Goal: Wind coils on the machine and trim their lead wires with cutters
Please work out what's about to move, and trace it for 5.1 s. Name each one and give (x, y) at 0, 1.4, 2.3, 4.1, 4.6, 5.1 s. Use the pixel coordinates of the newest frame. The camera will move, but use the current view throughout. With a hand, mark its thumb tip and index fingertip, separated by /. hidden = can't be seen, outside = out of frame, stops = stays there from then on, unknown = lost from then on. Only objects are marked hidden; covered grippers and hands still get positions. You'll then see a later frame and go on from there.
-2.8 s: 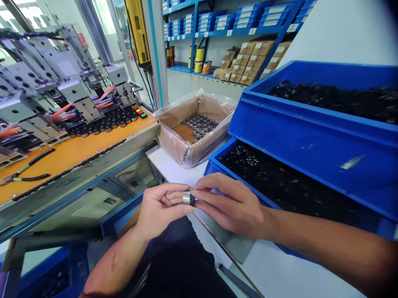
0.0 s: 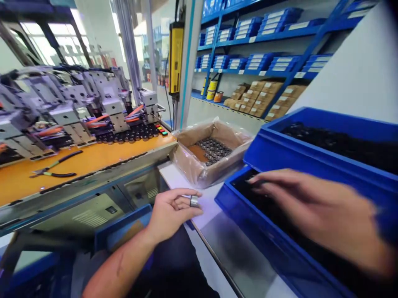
silver metal stator core: (194, 201) (222, 221) (226, 217) hidden hidden hidden
left hand: (205, 215)/(198, 195) (235, 240)/(227, 210) (218, 219)/(223, 201) unknown

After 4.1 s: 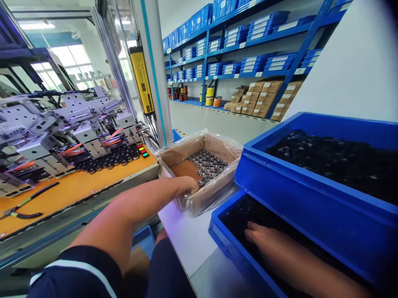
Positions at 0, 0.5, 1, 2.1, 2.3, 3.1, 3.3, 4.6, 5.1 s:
silver metal stator core: hidden hidden (138, 258) outside outside outside outside (148, 271) (140, 260)
black plastic end cap: hidden hidden (221, 231) outside outside outside outside (148, 270) (137, 260)
right hand: (266, 245)/(249, 245) (254, 235)/(253, 242) (223, 232)/(220, 230) outside outside/(170, 297) outside outside unknown

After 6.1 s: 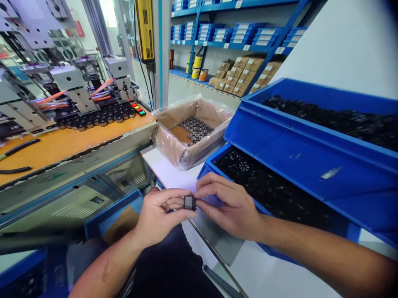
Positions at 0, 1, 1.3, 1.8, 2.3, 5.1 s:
silver metal stator core: (188, 202) (192, 208) (195, 211) (195, 205) (197, 206) hidden
black plastic end cap: (194, 203) (198, 210) (196, 207) (196, 200) (197, 202) hidden
left hand: (196, 217)/(193, 194) (203, 224)/(196, 200) (207, 229)/(199, 199) (204, 219)/(197, 193) (194, 212)/(200, 195) (207, 124)/(203, 120)
right hand: (198, 199)/(197, 200) (201, 217)/(199, 207) (205, 214)/(198, 208) (203, 207)/(198, 203) (202, 210)/(197, 202) (235, 166)/(229, 174)

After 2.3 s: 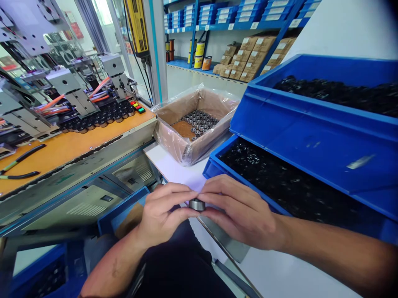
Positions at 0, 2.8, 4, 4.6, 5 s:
silver metal stator core: hidden hidden (174, 204) (182, 201) (182, 204)
left hand: (195, 211)/(200, 194) (209, 115)/(205, 111) (183, 218)/(176, 196) (193, 219)/(185, 193) (193, 222)/(186, 194)
right hand: (203, 209)/(197, 201) (241, 159)/(235, 167) (192, 201)/(186, 201) (195, 209)/(184, 196) (193, 210)/(187, 198)

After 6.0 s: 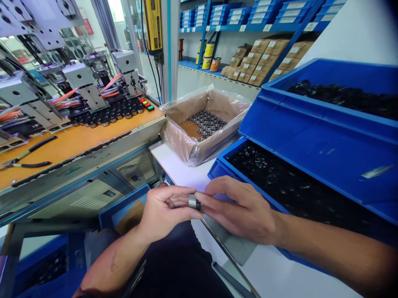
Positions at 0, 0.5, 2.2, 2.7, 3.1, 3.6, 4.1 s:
silver metal stator core: (192, 200) (196, 199) (181, 192) (167, 191) (168, 184) (202, 196) (201, 200)
black plastic end cap: (198, 204) hidden (177, 192) (163, 192) (165, 185) hidden hidden
left hand: (205, 222)/(198, 192) (211, 215)/(197, 192) (191, 208)/(182, 185) (177, 203)/(173, 184) (178, 198)/(173, 177) (213, 216)/(209, 187) (213, 221)/(207, 190)

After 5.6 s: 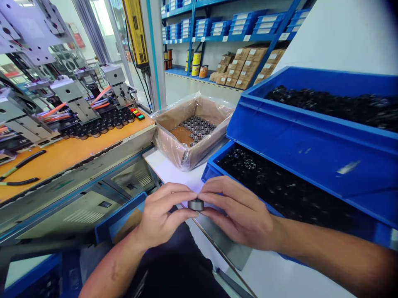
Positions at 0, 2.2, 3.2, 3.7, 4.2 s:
silver metal stator core: hidden hidden (178, 210) (182, 210) (188, 210)
left hand: (197, 214)/(200, 196) (196, 129)/(194, 126) (187, 228)/(180, 201) (191, 228)/(184, 202) (200, 231)/(191, 202)

